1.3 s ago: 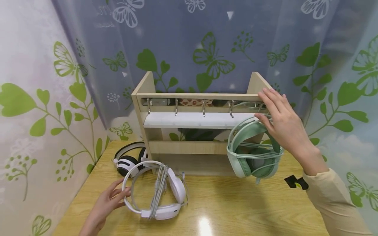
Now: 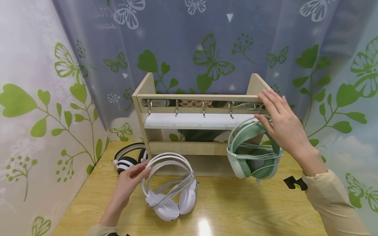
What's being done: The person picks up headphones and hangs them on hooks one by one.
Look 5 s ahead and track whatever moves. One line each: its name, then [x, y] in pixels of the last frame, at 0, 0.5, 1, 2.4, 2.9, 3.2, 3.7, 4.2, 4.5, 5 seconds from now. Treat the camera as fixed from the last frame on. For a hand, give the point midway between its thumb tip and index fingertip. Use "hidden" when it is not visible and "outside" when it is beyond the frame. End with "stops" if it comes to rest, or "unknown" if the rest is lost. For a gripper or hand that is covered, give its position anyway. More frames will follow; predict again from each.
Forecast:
white headphones with wrapped cable: [171, 188] [173, 188] [176, 188] [179, 188] [178, 182] [179, 178] [182, 174] [185, 170] [187, 168] [190, 163]
left hand: [152, 163] [158, 161] [162, 163] [166, 160] [164, 153] [165, 150] [168, 146] [171, 141] [172, 140] [175, 135]

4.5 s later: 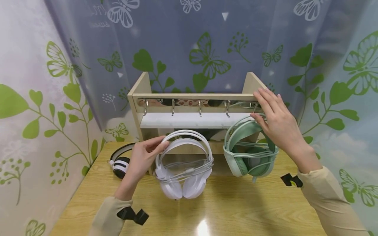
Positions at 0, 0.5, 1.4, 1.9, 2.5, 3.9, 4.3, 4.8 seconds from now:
white headphones with wrapped cable: [184, 167] [187, 162] [190, 158] [191, 155] [195, 152] [196, 149] stops
left hand: [169, 139] [172, 134] [174, 129] [176, 126] [179, 123] stops

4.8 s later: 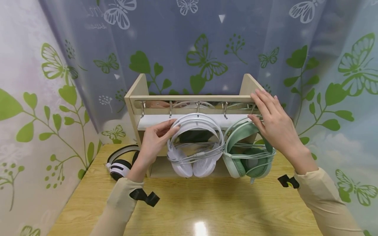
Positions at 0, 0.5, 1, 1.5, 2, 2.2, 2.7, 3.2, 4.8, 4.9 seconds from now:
left hand: [178, 124] [178, 124] [177, 124] [177, 125] [170, 123] [166, 123] [155, 125] [142, 129] [118, 141] [118, 141]

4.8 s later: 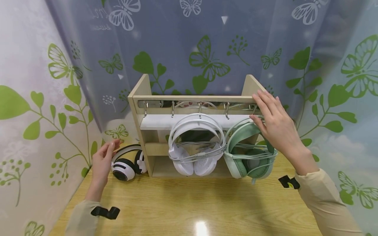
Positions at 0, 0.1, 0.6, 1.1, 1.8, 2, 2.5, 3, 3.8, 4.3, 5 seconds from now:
black and white headphones: [129, 163] [129, 163] [129, 163] [129, 163] [129, 162] [130, 162] [130, 162] [130, 164] [128, 168] [127, 172] [127, 177]
left hand: [120, 140] [121, 140] [123, 145] [125, 151] [129, 158] [131, 159] [130, 160] [128, 163] [127, 167] [126, 171] [125, 176]

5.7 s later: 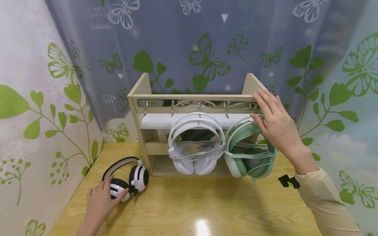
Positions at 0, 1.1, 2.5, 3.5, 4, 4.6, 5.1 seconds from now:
left hand: [125, 180] [122, 175] [105, 157] [108, 169] [111, 170] [110, 169] [109, 167]

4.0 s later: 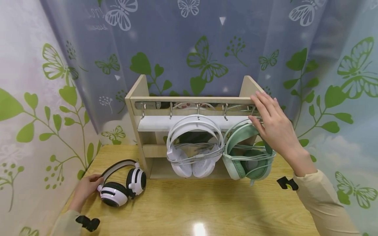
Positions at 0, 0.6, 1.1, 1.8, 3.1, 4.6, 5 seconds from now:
black and white headphones: [123, 184] [123, 185] [123, 186] [123, 189] [123, 193] [119, 186] [123, 183]
left hand: [107, 173] [106, 172] [106, 170] [109, 168] [105, 170] [105, 159] [109, 154]

